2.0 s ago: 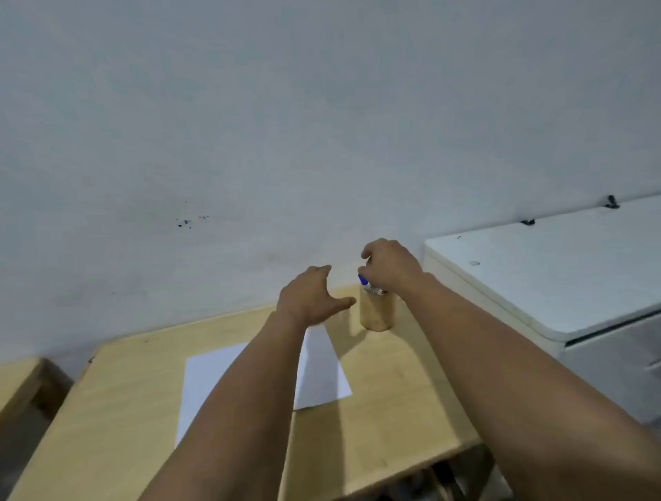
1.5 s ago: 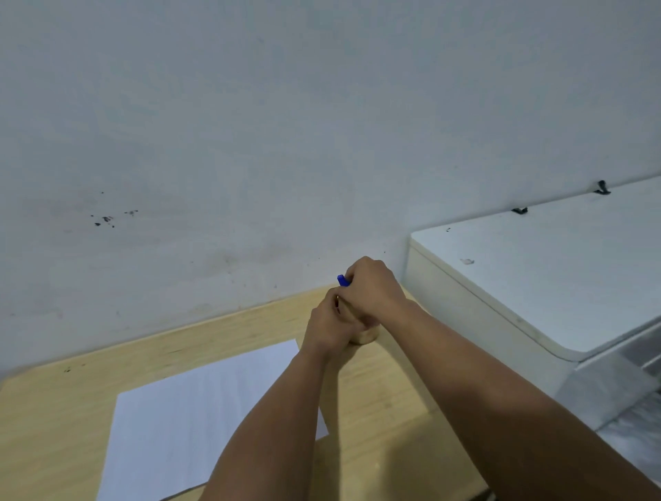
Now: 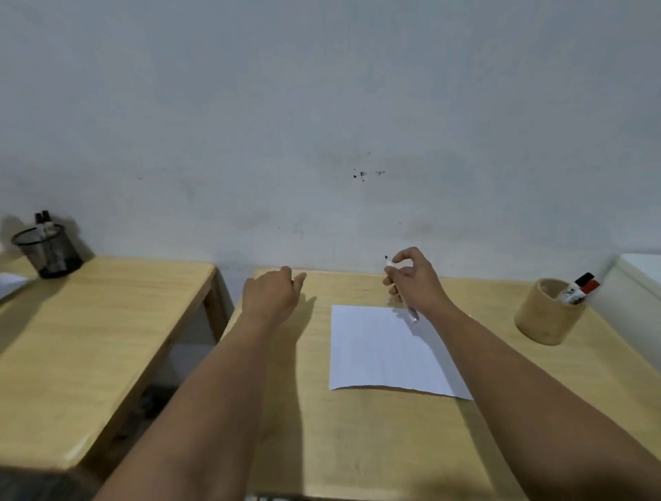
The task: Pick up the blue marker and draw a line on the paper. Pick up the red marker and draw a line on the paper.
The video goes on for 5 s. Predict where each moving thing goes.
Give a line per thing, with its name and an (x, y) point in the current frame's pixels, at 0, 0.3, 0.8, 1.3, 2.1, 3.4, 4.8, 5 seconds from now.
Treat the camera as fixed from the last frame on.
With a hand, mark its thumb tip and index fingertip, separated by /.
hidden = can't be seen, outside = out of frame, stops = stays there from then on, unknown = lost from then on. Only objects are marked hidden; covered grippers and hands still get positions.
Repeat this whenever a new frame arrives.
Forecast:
blue marker: (401, 291) (410, 261) (370, 285) (361, 299) (371, 279) (376, 268) (488, 273) (558, 243)
blue marker cap: hidden (300, 307) (300, 310) (300, 310) (300, 310) (300, 310) (478, 259) (555, 216)
left hand: (300, 273)/(285, 287) (311, 303)/(289, 304) (349, 352)/(344, 330) (344, 353)/(325, 324) (345, 354)/(325, 330) (344, 355)/(321, 335) (483, 252)/(480, 257) (537, 250)/(509, 231)
right hand: (389, 272)/(393, 268) (403, 265)/(395, 253) (345, 274)/(347, 290) (343, 300)/(346, 312) (341, 270)/(352, 287) (353, 261)/(361, 282) (499, 290)/(505, 282) (565, 261)/(563, 250)

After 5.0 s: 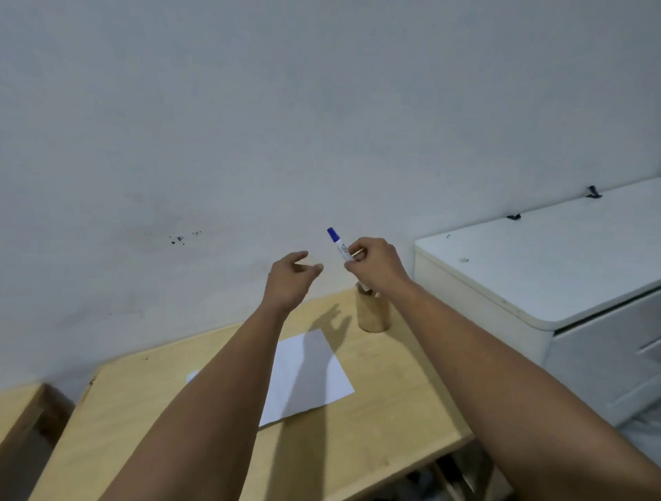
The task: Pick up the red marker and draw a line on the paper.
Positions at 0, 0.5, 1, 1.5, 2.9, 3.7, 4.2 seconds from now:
blue marker: (345, 253) (364, 282) (371, 278) stops
red marker: (383, 283) (383, 278) (383, 274) (315, 272) (229, 329) (217, 355) (227, 330)
blue marker cap: (333, 234) (363, 269) (372, 269) stops
red marker cap: (387, 273) (389, 263) (391, 254) (287, 250) hidden (155, 388) (155, 388)
left hand: (323, 265)/(308, 255) (382, 302)/(369, 281) (385, 300)/(355, 270) (256, 241)/(266, 277) (185, 391)/(169, 392) (193, 416)/(152, 392) (195, 417)/(152, 394)
right hand: (350, 266)/(347, 258) (368, 260)/(370, 250) (382, 261)/(388, 266) (296, 265)/(280, 254) (199, 330)/(196, 339) (192, 364)/(198, 376) (191, 332)/(203, 344)

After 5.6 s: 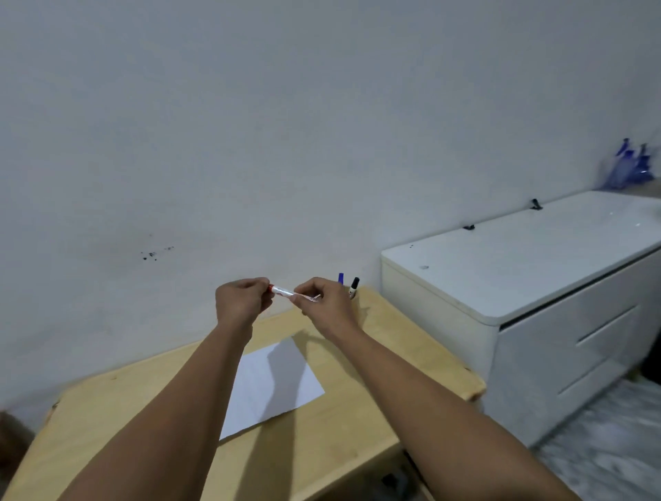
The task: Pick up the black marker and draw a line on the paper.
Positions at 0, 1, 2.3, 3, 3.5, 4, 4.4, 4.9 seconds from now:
red marker: (289, 293) (344, 294) stops
black marker: (352, 289) (357, 288) (190, 350) (207, 340) (191, 369) (188, 371) (192, 365) (198, 333)
red marker cap: (270, 288) (344, 293) stops
black marker cap: (355, 282) (359, 283) (114, 353) (92, 413) (80, 423) (80, 423) (80, 423) (91, 392)
left hand: (267, 287)/(270, 287) (360, 303)/(342, 291) (116, 344)/(133, 360) (131, 405)/(121, 395) (169, 432)/(102, 414) (168, 434)/(110, 418) (167, 431)/(113, 415) (126, 394)/(131, 387)
right hand: (293, 299)/(296, 297) (350, 293)/(351, 286) (191, 355)/(189, 363) (197, 332)/(187, 346) (169, 378)/(181, 389) (168, 380)/(179, 391) (171, 370)/(175, 382) (200, 328)/(196, 332)

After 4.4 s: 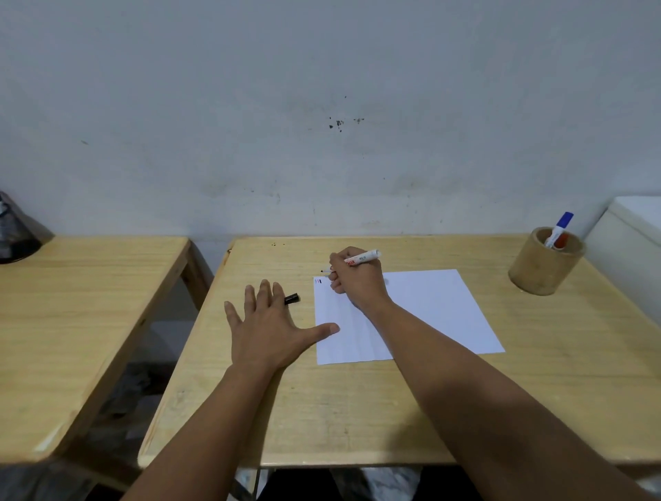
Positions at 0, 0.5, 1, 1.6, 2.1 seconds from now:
black marker: (353, 260) (382, 232) (438, 232) (467, 237) (613, 180)
black marker cap: (292, 299) (302, 264) (419, 239) (517, 234) outside
left hand: (333, 319)/(278, 281) (300, 269)/(303, 263) (359, 223)/(383, 230) (425, 213)/(443, 228) (557, 221)/(524, 181)
right hand: (331, 258)/(335, 271) (384, 226)/(377, 229) (455, 230)/(438, 228) (488, 240)/(469, 237) (596, 192)/(615, 182)

